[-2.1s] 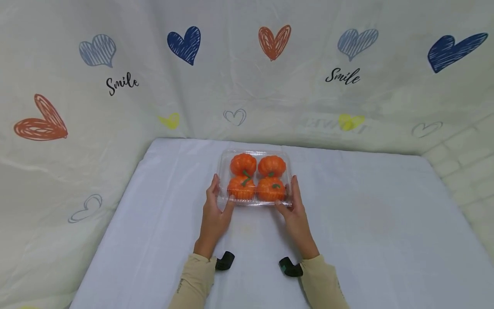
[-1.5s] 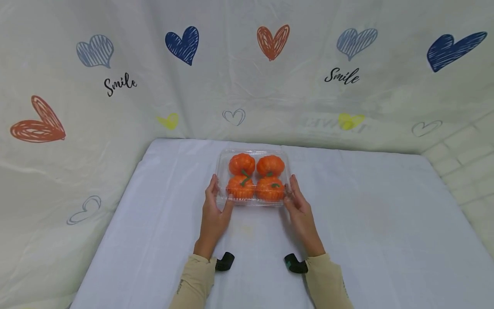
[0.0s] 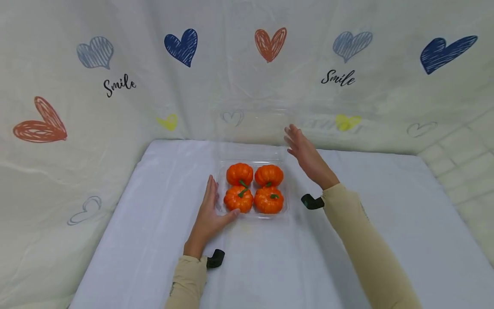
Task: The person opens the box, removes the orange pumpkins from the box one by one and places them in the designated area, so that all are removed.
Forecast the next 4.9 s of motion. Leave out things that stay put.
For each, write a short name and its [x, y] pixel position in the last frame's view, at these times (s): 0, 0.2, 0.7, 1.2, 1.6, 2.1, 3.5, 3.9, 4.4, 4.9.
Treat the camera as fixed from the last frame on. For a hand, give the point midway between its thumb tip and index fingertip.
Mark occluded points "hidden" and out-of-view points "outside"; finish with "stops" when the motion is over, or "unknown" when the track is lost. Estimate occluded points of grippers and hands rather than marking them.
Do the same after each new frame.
small orange pumpkin: [269, 176] [269, 176] [269, 176] [269, 176] [269, 176] [275, 180] [301, 174] [308, 177] [307, 183] [305, 180]
right hand: [298, 128] [297, 129] [296, 140] [297, 148] [285, 156] [278, 181] [312, 168] [322, 172] stops

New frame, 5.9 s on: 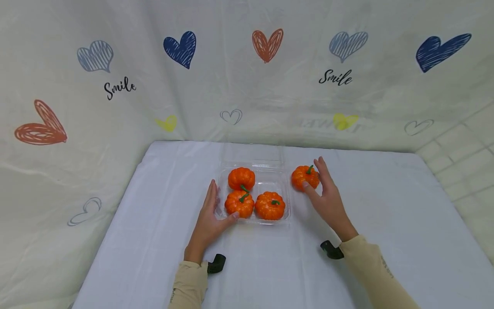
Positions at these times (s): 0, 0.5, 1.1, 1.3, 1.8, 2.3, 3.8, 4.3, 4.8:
small orange pumpkin: [270, 206] [270, 206] [268, 206] [268, 205] [268, 203] [272, 195] [310, 204] stops
right hand: [315, 171] [289, 186] [272, 205] [270, 206] [269, 205] [276, 196] [317, 204] [316, 206] [313, 190]

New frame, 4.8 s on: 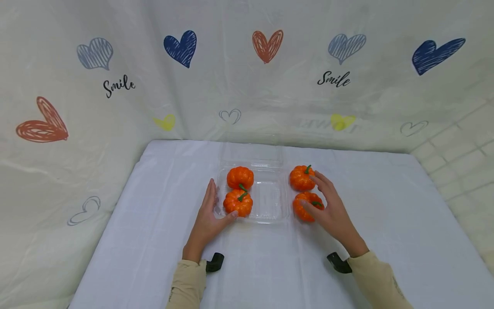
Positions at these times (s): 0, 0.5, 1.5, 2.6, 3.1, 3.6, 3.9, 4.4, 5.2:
small orange pumpkin: [240, 179] [240, 179] [240, 179] [239, 178] [239, 173] [246, 170] [253, 168] [273, 168] [313, 165]
right hand: [312, 190] [284, 175] [241, 171] [243, 176] [244, 171] [252, 166] [260, 164] [281, 164] [323, 161]

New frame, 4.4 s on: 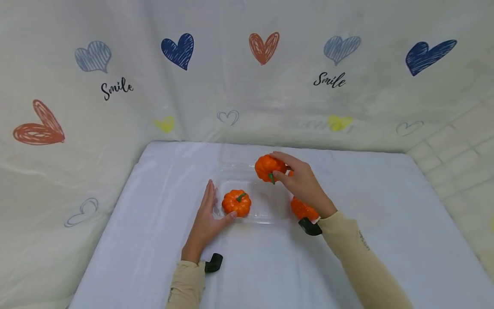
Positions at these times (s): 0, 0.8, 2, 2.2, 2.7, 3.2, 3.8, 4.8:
small orange pumpkin: [270, 168] [310, 165] [333, 174] [332, 178] stops
right hand: [279, 164] [320, 161] [348, 169] [350, 173] [352, 176] [354, 175] [355, 162] [290, 165]

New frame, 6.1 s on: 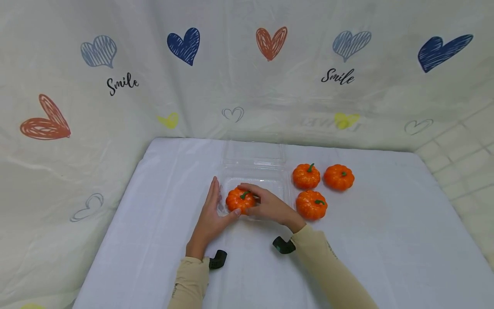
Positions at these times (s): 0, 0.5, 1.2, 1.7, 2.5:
small orange pumpkin: [240, 201] [242, 195] [268, 187] [295, 182] [345, 195]
right hand: [246, 200] [249, 194] [275, 185] [306, 181] [359, 191]

